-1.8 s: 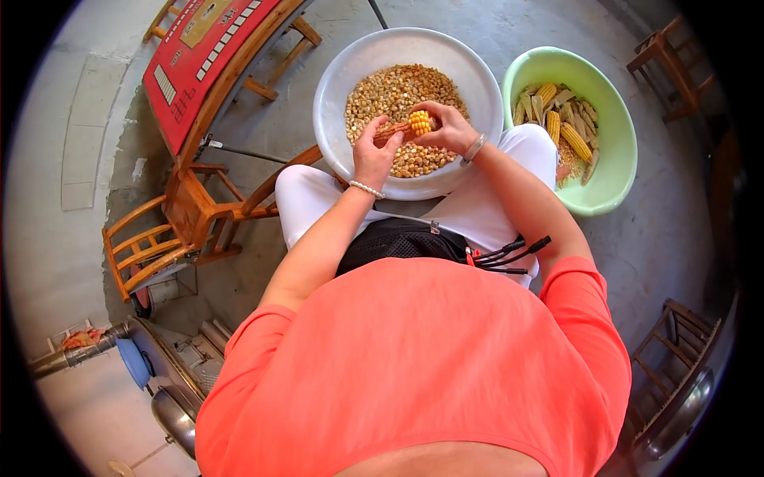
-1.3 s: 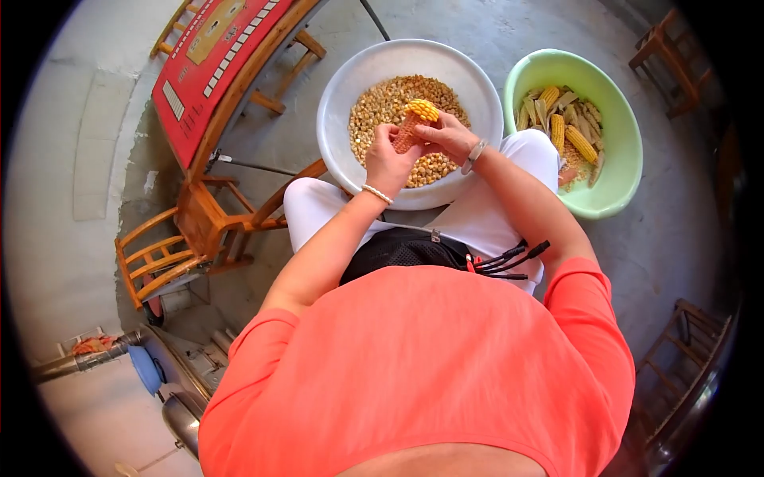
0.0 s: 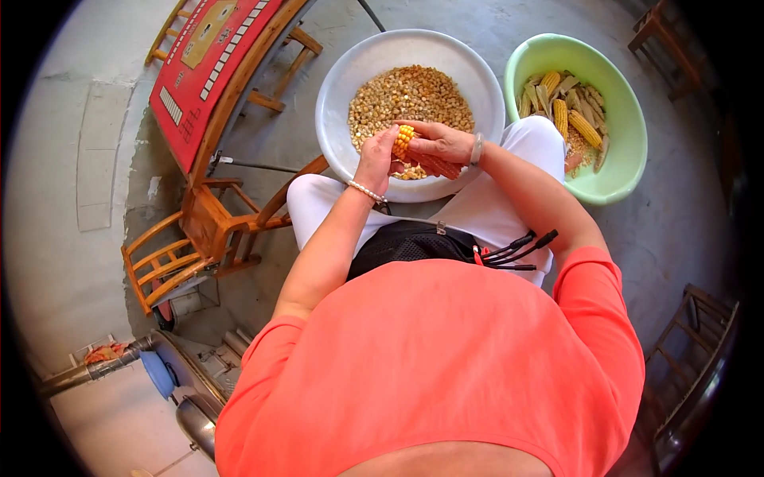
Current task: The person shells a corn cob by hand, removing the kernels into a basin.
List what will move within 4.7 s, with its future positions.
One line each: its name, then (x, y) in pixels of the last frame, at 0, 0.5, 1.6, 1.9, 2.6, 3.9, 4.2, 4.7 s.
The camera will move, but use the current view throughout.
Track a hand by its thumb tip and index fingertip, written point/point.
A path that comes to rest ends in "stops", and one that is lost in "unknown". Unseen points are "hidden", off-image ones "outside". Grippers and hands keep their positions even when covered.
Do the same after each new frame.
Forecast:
partly shelled reddish corn cob: (423, 154) (419, 150) (412, 122) (411, 126) (405, 124) (404, 124) (404, 124) (417, 121)
right hand: (409, 142)/(394, 127) (413, 124)/(398, 115) (410, 131)/(402, 134) (408, 133)/(403, 133) (407, 117)/(409, 140) (411, 124)/(411, 140) (409, 137)/(407, 137) (415, 121)/(411, 113)

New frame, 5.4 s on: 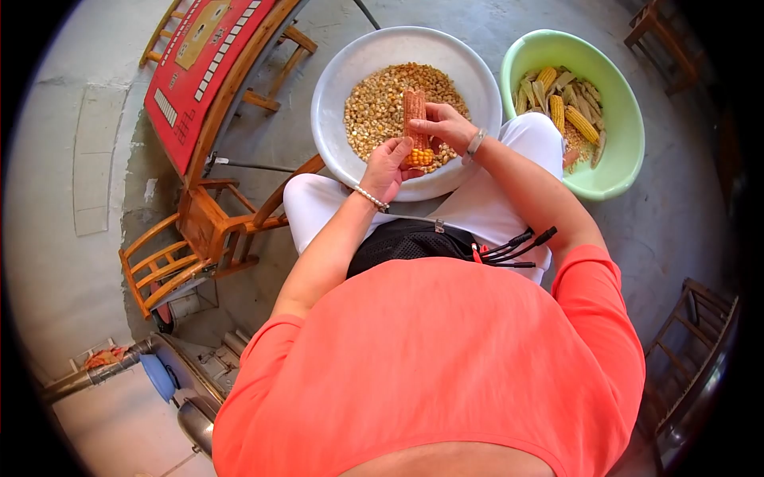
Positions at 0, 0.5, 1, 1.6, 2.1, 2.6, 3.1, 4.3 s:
left hand: (404, 136)/(414, 141) (406, 133)/(419, 144) (403, 134)/(417, 139) (385, 126)/(395, 131) (399, 123)/(405, 128) (412, 123)/(407, 125) (415, 135)/(412, 135) (417, 131)/(415, 132)
right hand: (410, 122)/(408, 121) (409, 128)/(407, 123) (409, 125)/(411, 118) (424, 111)/(420, 79) (409, 145)/(411, 131) (410, 153)/(405, 134) (415, 154)/(409, 139) (407, 142)/(413, 130)

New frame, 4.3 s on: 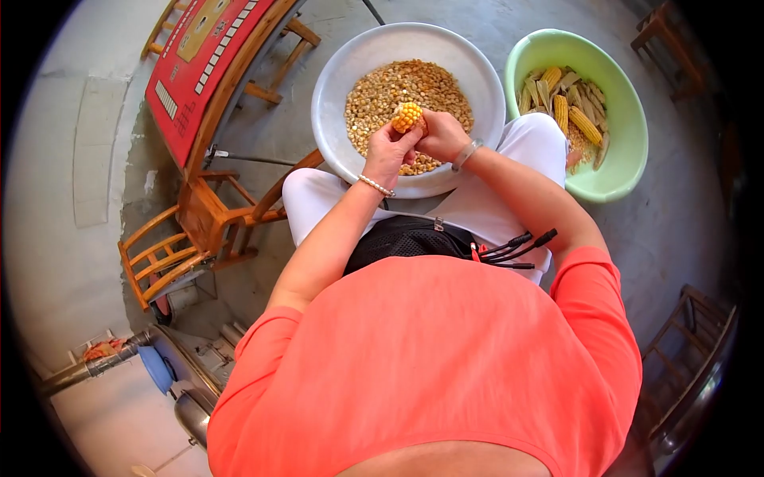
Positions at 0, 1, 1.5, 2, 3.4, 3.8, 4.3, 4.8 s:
left hand: (418, 128)/(416, 129) (419, 123)/(419, 126) (407, 127)/(413, 127) (405, 128)/(407, 123) (406, 126)/(409, 125) (405, 117)/(408, 126) (418, 121)/(415, 128) (422, 124)/(417, 123)
right hand: (409, 139)/(414, 126) (416, 142)/(415, 140) (417, 150)/(412, 143) (417, 134)/(418, 129) (413, 138)/(410, 124) stops

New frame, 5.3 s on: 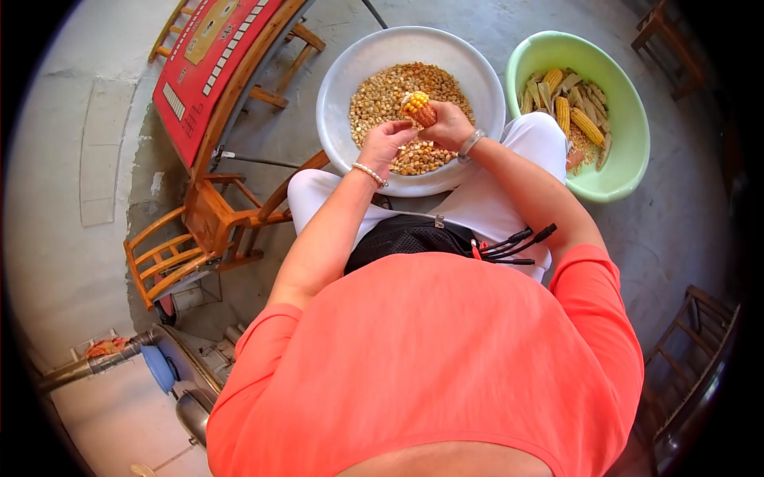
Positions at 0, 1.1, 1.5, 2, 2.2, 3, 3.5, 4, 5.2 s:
partly shelled reddish corn cob: (421, 112) (417, 115) (419, 115) (417, 118) (417, 119) (412, 118) stops
right hand: (419, 133)/(419, 121) (410, 139)/(408, 123) (412, 141)/(412, 124) (413, 139)/(415, 119) (412, 141)/(415, 120) (409, 143)/(416, 122) (412, 157)/(401, 125) (414, 153)/(405, 121) (411, 150)/(405, 124)

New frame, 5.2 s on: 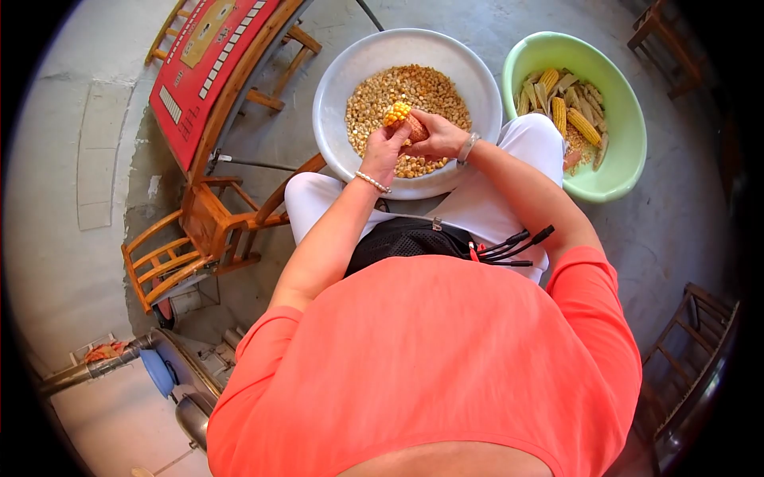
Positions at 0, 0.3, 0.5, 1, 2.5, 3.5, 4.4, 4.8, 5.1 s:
right hand: (408, 152)/(401, 126) (410, 154)/(409, 140) (412, 151)/(408, 136) (410, 146)/(407, 129) (420, 147)/(413, 140) (417, 152)/(412, 143) (418, 150)/(409, 137) stops

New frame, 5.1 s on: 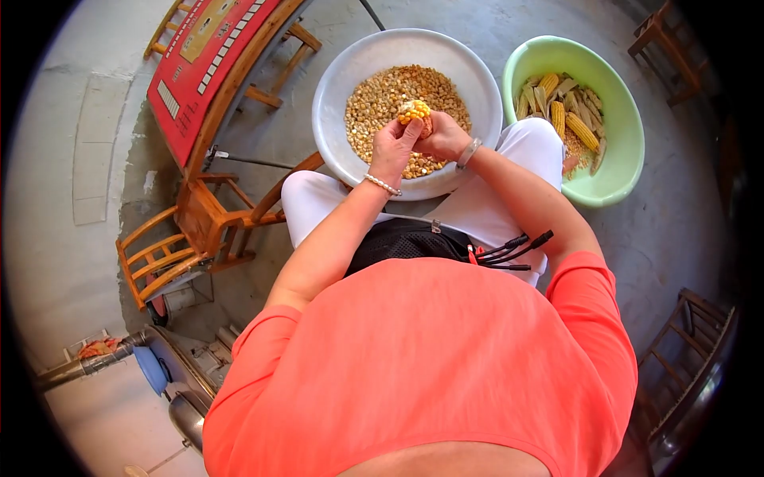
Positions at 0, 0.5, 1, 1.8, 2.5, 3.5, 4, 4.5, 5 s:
right hand: (407, 145)/(408, 132) (409, 148)/(409, 135) (409, 149)/(408, 136) (408, 154)/(403, 134) (405, 147)/(407, 97) (406, 148)/(401, 105) (413, 146)/(414, 134) stops

